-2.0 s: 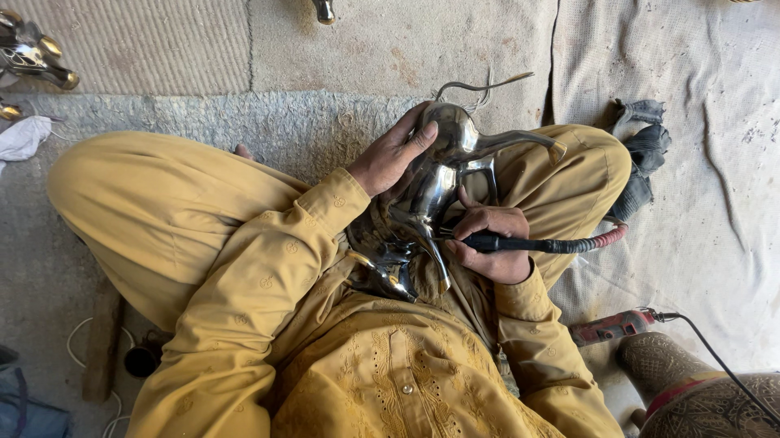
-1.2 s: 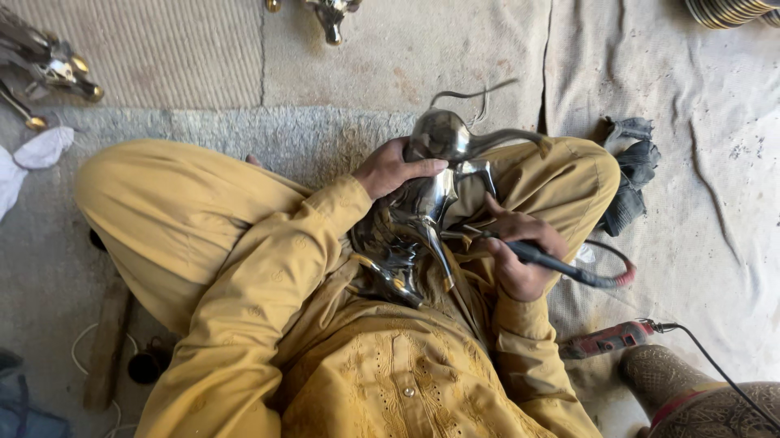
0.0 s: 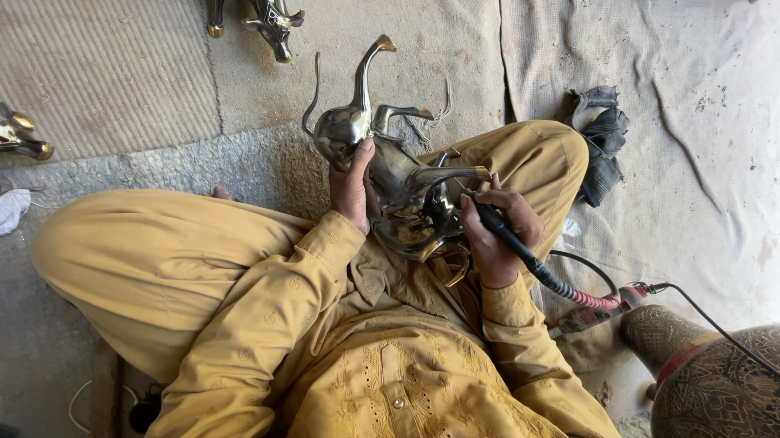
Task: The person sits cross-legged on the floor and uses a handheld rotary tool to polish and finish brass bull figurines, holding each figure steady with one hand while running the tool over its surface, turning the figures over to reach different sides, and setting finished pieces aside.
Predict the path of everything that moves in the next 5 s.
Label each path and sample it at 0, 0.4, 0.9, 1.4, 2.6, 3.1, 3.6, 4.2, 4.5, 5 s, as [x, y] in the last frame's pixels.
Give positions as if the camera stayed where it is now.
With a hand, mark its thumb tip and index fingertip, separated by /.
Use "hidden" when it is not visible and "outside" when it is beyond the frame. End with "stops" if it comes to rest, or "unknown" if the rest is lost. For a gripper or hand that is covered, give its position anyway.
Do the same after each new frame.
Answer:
flex-shaft rotary tool handpiece: [503, 231] [504, 229] [493, 233] [501, 237] [478, 257] [475, 258] [477, 261] [491, 255] [491, 255] [478, 253]
left hand: [365, 146]/[362, 135] [368, 145]/[366, 135] [367, 144]/[364, 135] [367, 130]/[373, 126] [388, 142]/[394, 141] stops
right hand: [468, 196]/[479, 199] [467, 189]/[482, 194] [454, 200]/[464, 199] [461, 207]/[474, 207] [432, 233]/[445, 233] [428, 242]/[438, 240] [431, 254]/[437, 249] [451, 222]/[465, 226] [447, 224]/[462, 229] [433, 229]/[446, 229]

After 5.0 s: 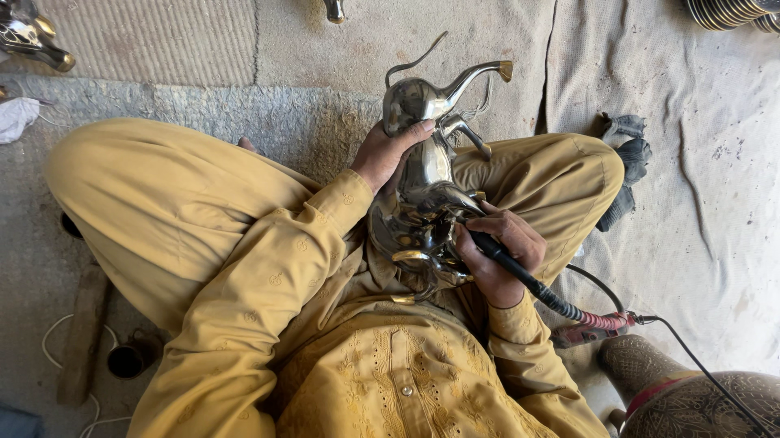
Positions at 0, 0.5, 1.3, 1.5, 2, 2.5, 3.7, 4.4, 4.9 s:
shiny metal bull figurine: [423, 174] [424, 175] [425, 175] [428, 174] [466, 189] [475, 195] [488, 212] [493, 214] [494, 215]
flex-shaft rotary tool handpiece: [500, 255] [496, 260] [499, 263] [552, 283] [589, 277] [573, 265] [593, 258] [595, 246] [588, 257]
left hand: [427, 127]/[430, 127] [428, 127]/[431, 124] [430, 127]/[432, 129] [426, 122]/[426, 128] [419, 184]/[423, 186] [480, 195]/[457, 133] [483, 162]/[481, 158] [491, 175]/[487, 169] [494, 174]/[489, 171]
right hand: [459, 224]/[472, 225] [451, 232]/[461, 231] [451, 247]/[461, 247] [512, 240]/[521, 241] [564, 231]/[576, 238] [548, 211]/[558, 218] [577, 211]/[591, 225] [576, 199]/[587, 209] [561, 201]/[570, 211]

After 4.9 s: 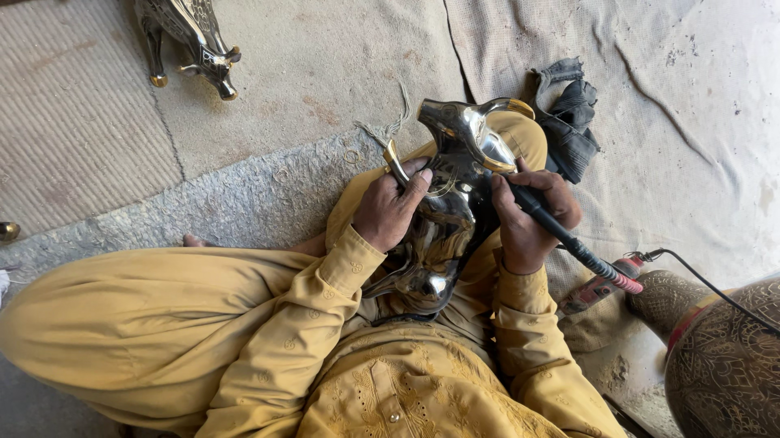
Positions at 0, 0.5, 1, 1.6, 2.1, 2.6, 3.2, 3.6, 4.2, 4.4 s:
shiny metal bull figurine: [447, 209] [447, 209] [448, 210] [447, 209] [449, 209] [448, 209] [451, 208] [428, 201] [424, 207] [422, 207]
flex-shaft rotary tool handpiece: [545, 219] [524, 222] [540, 222] [550, 211] [545, 218] [533, 222] [540, 234] [588, 226] [576, 196] [573, 188]
left hand: [427, 173]/[429, 169] [429, 175]/[428, 167] [426, 174]/[427, 168] [426, 174]/[424, 165] [425, 173]/[428, 172] [429, 173]/[427, 167] [432, 179]/[430, 175] [405, 146]/[403, 169] [405, 160]/[399, 177] [402, 161]/[399, 176]
right hand: [499, 175]/[512, 181] [479, 182]/[492, 186] [505, 175]/[517, 186] [513, 167]/[527, 172] [504, 174]/[517, 183] [489, 183]/[502, 187] [497, 192]/[510, 198] [549, 204]/[562, 199] [520, 176]/[534, 178] [516, 169]/[531, 168]

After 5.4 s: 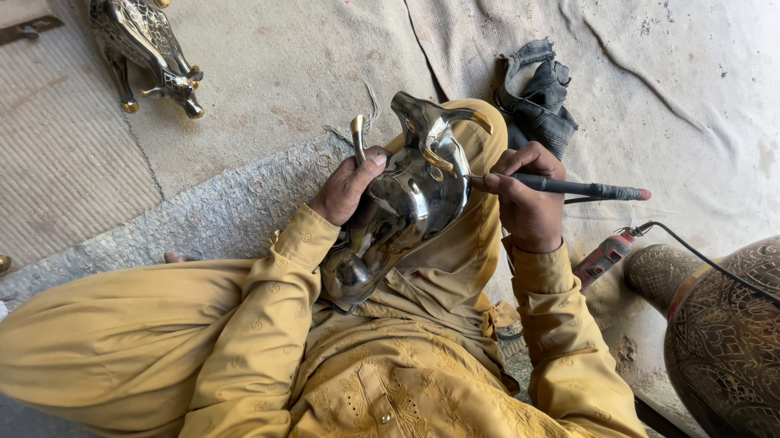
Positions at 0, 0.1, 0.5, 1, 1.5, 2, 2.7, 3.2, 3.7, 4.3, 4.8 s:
flex-shaft rotary tool handpiece: [551, 186] [549, 190] [546, 216] [530, 244] [516, 260] [498, 269] [520, 256] [536, 188] [537, 190] [543, 206] [535, 227]
right hand: [495, 177]/[509, 176] [495, 183]/[509, 183] [490, 205]/[507, 206] [477, 222]/[493, 225] [463, 234]/[477, 237] [448, 243]/[461, 250] [467, 225]/[480, 234] [478, 165]/[493, 167] [481, 171]/[494, 171] [487, 185]/[501, 188] [481, 205]/[497, 209]

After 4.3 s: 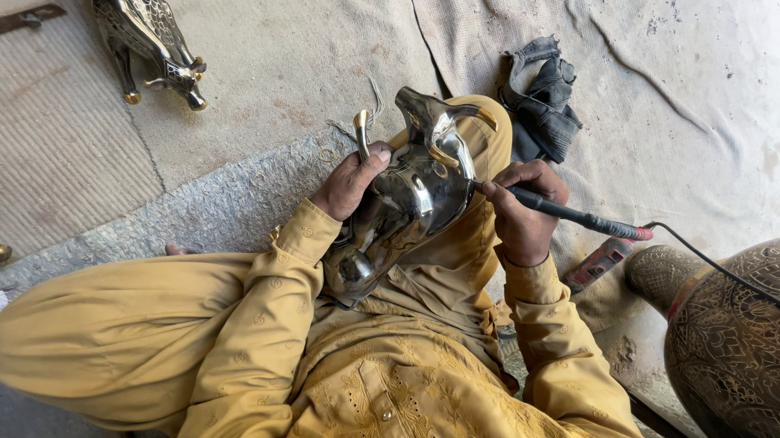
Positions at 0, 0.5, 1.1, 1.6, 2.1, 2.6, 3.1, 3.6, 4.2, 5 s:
shiny metal bull figurine: [407, 202] [408, 202] [407, 201] [407, 201] [407, 201] [389, 186] [315, 231] [330, 270] [298, 278] [286, 282]
flex-shaft rotary tool handpiece: [548, 207] [540, 228] [521, 250] [506, 263] [491, 272] [521, 265] [457, 244] [476, 273] [441, 249] [403, 300]
left hand: [383, 157]/[381, 173] [385, 157]/[379, 172] [384, 155]/[375, 173] [382, 155]/[379, 172] [383, 155]/[379, 171] [347, 133]/[359, 153] [263, 229]/[302, 195] [293, 280]/[305, 260] [323, 330]/[334, 338] [255, 289]/[241, 263]
right hand: [492, 184]/[506, 188] [485, 204]/[502, 208] [468, 224]/[483, 228] [455, 234]/[466, 238] [441, 246]/[454, 251] [474, 244]/[489, 242] [398, 246]/[414, 236] [414, 258]/[432, 257] [387, 258]/[400, 251] [341, 295]/[355, 287]

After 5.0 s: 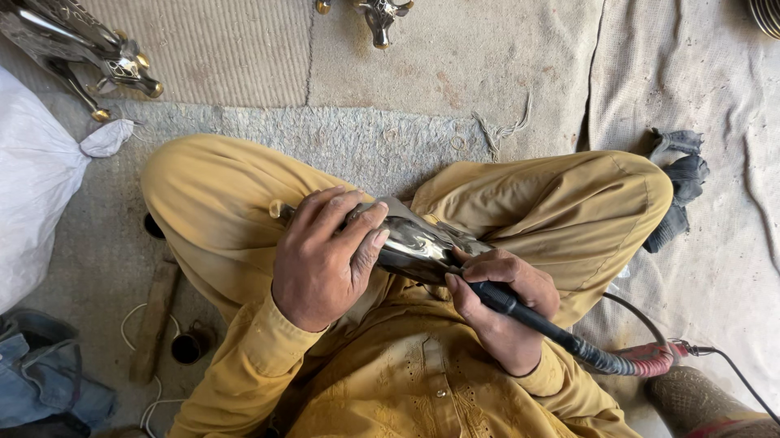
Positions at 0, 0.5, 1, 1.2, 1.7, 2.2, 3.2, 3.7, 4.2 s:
shiny metal bull figurine: [405, 240] [402, 243] [402, 243] [401, 242] [404, 243] [399, 252] [408, 277] [486, 181] [483, 205]
flex-shaft rotary tool handpiece: [514, 309] [510, 312] [510, 313] [508, 310] [510, 315] [526, 336] [625, 379] [594, 278] [601, 254]
left hand: [383, 232]/[380, 204] [379, 238]/[378, 209] [375, 237]/[377, 210] [374, 238]/[376, 212] [374, 235]/[376, 209] [371, 242]/[369, 216] [473, 280]/[440, 268] [502, 120]/[489, 163] [489, 144]/[465, 182]
right hand: [450, 275]/[471, 275] [448, 278]/[468, 278] [450, 280]/[470, 280] [449, 278]/[469, 275] [451, 282]/[468, 285] [463, 303]/[484, 305] [584, 350]/[612, 349] [547, 243]/[567, 246] [542, 220]/[555, 225]

